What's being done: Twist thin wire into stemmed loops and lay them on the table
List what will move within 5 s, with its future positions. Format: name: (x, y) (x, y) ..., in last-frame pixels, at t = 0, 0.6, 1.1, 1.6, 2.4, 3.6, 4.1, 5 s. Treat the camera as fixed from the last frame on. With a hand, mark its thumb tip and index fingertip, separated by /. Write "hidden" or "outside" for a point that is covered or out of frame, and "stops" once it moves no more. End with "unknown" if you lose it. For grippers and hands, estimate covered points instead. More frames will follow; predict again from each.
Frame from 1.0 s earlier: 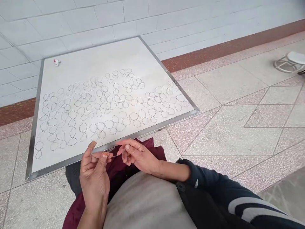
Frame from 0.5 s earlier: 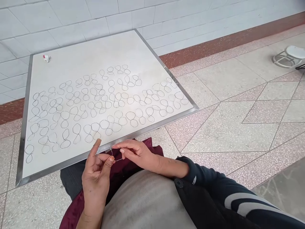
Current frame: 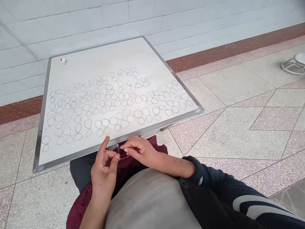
thin silver wire: (119, 155) (113, 167) (117, 161) (122, 155) (118, 159) (112, 162) (109, 163) (108, 165)
left hand: (120, 154)/(108, 138) (113, 165)/(102, 147) (118, 160)/(108, 144) (122, 154)/(114, 140) (118, 159)/(111, 143) (109, 165)/(101, 150) (107, 166)/(101, 152) (101, 167)/(101, 151)
right hand: (126, 150)/(122, 151) (121, 162)/(115, 164) (123, 157)/(118, 162) (122, 155)/(121, 154) (122, 160)/(119, 158) (119, 159)/(117, 163) (117, 158)/(117, 161) (114, 164)/(111, 168)

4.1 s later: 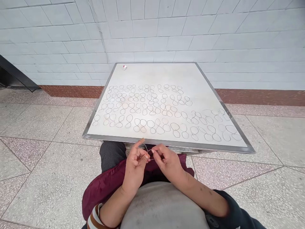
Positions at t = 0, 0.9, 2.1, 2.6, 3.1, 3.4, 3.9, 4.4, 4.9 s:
left hand: (148, 153)/(144, 140) (145, 151)/(144, 140) (144, 151)/(140, 140) (146, 152)/(142, 140) (145, 151)/(142, 139) (147, 153)/(145, 139) (150, 155)/(149, 141) (152, 158)/(150, 144) (150, 156)/(145, 142)

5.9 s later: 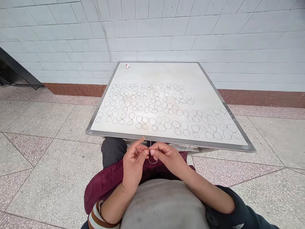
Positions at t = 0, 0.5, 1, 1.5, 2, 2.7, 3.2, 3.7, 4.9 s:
thin silver wire: (150, 151) (150, 150) (148, 152) (149, 151) (149, 152) (151, 154) (152, 154) (152, 157) (152, 160)
left hand: (148, 150)/(144, 139) (149, 150)/(144, 138) (147, 149)/(138, 134) (148, 150)/(141, 136) (149, 150)/(143, 139) (151, 151)/(145, 140) (150, 150)/(143, 138) (152, 154)/(142, 138) (151, 155)/(140, 138)
right hand: (151, 151)/(150, 154) (151, 151)/(151, 154) (150, 153)/(149, 155) (150, 152)/(150, 156) (150, 153)/(151, 151) (151, 149)/(150, 146) (152, 149)/(149, 146) (151, 149)/(150, 148) (145, 150)/(145, 151)

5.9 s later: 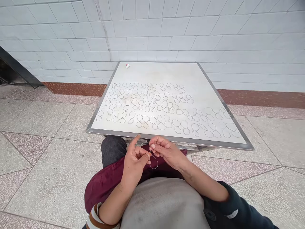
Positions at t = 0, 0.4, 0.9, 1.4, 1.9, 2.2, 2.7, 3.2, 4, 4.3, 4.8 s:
thin silver wire: (151, 155) (153, 155) (143, 149) (144, 150) (140, 148) (140, 149) (141, 148) (139, 152) (140, 153) (139, 151) (121, 151)
left hand: (150, 152)/(139, 136) (152, 153)/(143, 137) (141, 147)/(133, 135) (143, 147)/(135, 135) (138, 145)/(132, 135) (139, 146)/(134, 136) (141, 146)/(136, 137) (139, 148)/(132, 137) (136, 149)/(137, 140) (132, 147)/(133, 140) (120, 143)/(121, 130)
right hand: (152, 145)/(150, 145) (153, 145)/(153, 143) (148, 149)/(147, 152) (150, 150)/(146, 150) (145, 153)/(144, 147) (146, 153)/(143, 147) (147, 152)/(142, 147) (146, 152)/(142, 149) (147, 151)/(144, 148) (146, 152)/(143, 148) (136, 159)/(134, 157)

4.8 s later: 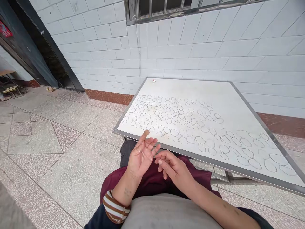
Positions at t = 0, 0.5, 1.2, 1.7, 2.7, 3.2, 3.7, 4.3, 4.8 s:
thin silver wire: (145, 149) (146, 153) (152, 166) (158, 160) (158, 151) (158, 149) (155, 147) (155, 150) (156, 155)
left hand: (146, 142)/(147, 132) (145, 149)/(147, 136) (149, 167)/(142, 150) (156, 160)/(150, 144) (158, 150)/(153, 139) (157, 150)/(153, 139) (155, 147)/(151, 138) (157, 149)/(150, 137) (159, 154)/(151, 140)
right hand: (158, 160)/(155, 159) (149, 159)/(149, 161) (158, 171)/(156, 170) (163, 158)/(160, 154) (159, 147)/(160, 146) (159, 146)/(160, 146) (158, 145)/(159, 147) (156, 147)/(158, 148) (159, 153)/(155, 148)

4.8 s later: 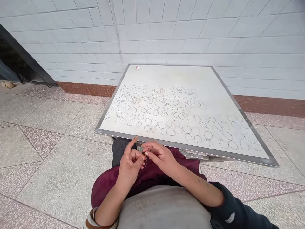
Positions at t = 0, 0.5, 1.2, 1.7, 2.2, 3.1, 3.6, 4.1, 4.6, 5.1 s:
thin silver wire: (143, 156) (144, 162) (148, 163) (148, 166) (146, 161) (146, 157) (139, 145) (136, 142) (125, 127) (125, 116)
left hand: (146, 156)/(137, 139) (148, 161)/(138, 140) (149, 162)/(137, 141) (149, 166)/(143, 145) (147, 162)/(141, 144) (147, 159)/(143, 141) (126, 146)/(127, 138) (134, 143)/(131, 135) (125, 129)/(122, 121) (126, 116)/(123, 107)
right hand: (147, 153)/(142, 148) (145, 154)/(140, 155) (147, 153)/(141, 157) (147, 159)/(145, 165) (147, 155)/(142, 154) (148, 151)/(146, 151) (150, 144)/(151, 145) (142, 144)/(145, 144) (131, 155)/(132, 153) (135, 157)/(136, 157)

